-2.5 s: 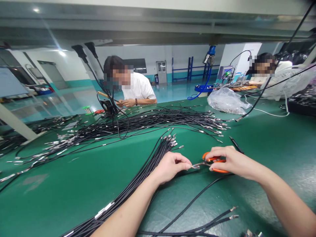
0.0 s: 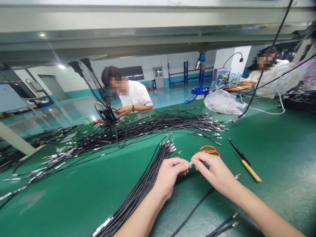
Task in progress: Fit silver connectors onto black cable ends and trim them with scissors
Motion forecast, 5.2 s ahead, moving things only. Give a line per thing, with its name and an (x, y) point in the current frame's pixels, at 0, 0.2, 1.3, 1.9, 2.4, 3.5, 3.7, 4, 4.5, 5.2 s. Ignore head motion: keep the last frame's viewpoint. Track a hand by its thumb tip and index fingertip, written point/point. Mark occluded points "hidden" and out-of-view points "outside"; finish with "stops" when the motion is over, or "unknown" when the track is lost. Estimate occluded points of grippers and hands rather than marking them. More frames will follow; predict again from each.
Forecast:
black cable with silver connector: (189, 165) (190, 164) (190, 164) (190, 163) (195, 183) (195, 198) stops
black cable with silver connector: hidden hidden hidden hidden hidden (178, 156) (175, 154) (169, 152) (189, 159) (191, 159)
left hand: (190, 165)/(191, 170) (192, 167)/(192, 168) (194, 169)/(192, 166) (191, 167)/(191, 165) (186, 188)/(191, 193) (174, 163)/(175, 159) (171, 162)/(172, 162) (166, 160)/(168, 160) (190, 164)/(192, 161) (192, 162)/(191, 161)
right hand: (194, 160)/(194, 169) (195, 159)/(195, 167) (196, 160)/(196, 168) (195, 160)/(198, 169) (204, 165)/(209, 174) (189, 164)/(186, 163) (191, 160)/(188, 159) (190, 161)/(188, 160) (197, 150)/(192, 153) (197, 154)/(197, 161)

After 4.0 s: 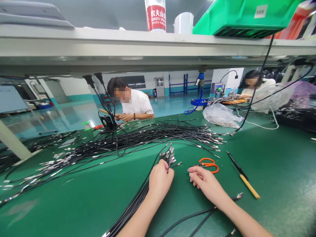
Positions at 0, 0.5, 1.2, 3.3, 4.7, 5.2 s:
black cable with silver connector: (169, 163) (190, 171) (192, 171) outside (139, 149) hidden
left hand: (166, 171)/(169, 171) (190, 176)/(192, 174) (193, 175)/(192, 173) outside (115, 157)/(125, 163) unknown
right hand: (191, 174)/(188, 173) (198, 163)/(193, 165) (197, 167)/(198, 173) unknown

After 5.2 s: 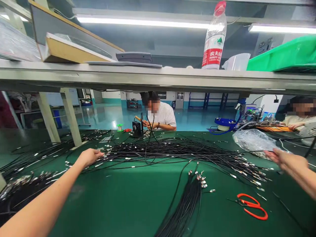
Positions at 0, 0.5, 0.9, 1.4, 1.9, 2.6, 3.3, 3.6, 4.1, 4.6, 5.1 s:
black cable with silver connector: hidden hidden hidden (196, 224) (239, 213) (251, 213) (253, 214) (252, 212) (253, 216) stops

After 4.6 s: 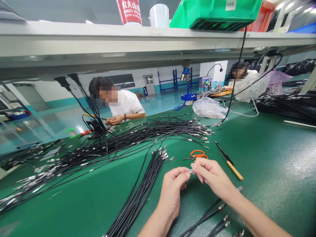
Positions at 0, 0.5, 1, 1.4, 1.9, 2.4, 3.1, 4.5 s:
black cable with silver connector: (190, 172) (191, 172) (192, 172) (191, 172) (193, 172) (201, 225) (202, 218) (202, 218)
black cable with silver connector: hidden hidden hidden hidden hidden hidden (168, 161) (187, 169)
left hand: (190, 174)/(192, 174) (189, 173)/(192, 173) (192, 172)/(194, 177) (190, 171)/(193, 178) (193, 179)/(195, 177) (194, 197)/(202, 204) (164, 169)/(164, 173) (186, 169)/(190, 176)
right hand: (192, 164)/(201, 177) (194, 163)/(202, 176) (194, 164)/(203, 178) (193, 162)/(202, 176) (198, 162)/(206, 172) (188, 177)/(189, 185) (185, 175)/(186, 181) (191, 163)/(198, 174)

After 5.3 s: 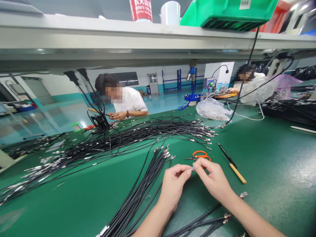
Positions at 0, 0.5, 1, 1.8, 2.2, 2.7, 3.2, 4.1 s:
black cable with silver connector: (191, 169) (193, 182) (192, 187) (192, 198) (192, 198) (192, 198) (192, 198) hidden
black cable with silver connector: hidden hidden (173, 167) (189, 170) (190, 170) (191, 171) (192, 171) (197, 197)
left hand: (193, 171)/(194, 170) (189, 185)/(194, 183) (172, 176)/(173, 171) (190, 173)/(194, 177) (191, 170)/(192, 176) (195, 173)/(195, 173) (192, 172)/(195, 180) (192, 198)/(199, 203)
right hand: (194, 165)/(200, 175) (197, 170)/(194, 175) (201, 203)/(208, 211) (194, 162)/(194, 167) (194, 162)/(202, 173) (194, 165)/(202, 176) (194, 165)/(201, 176) (194, 180)/(195, 187)

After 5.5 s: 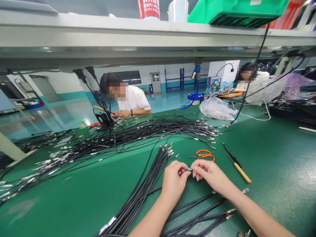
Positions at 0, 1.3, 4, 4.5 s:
black cable with silver connector: (187, 170) (192, 172) (235, 163) (168, 124)
left hand: (188, 172)/(190, 172) (195, 174)/(193, 174) (227, 182)/(228, 176) (149, 132)/(149, 137)

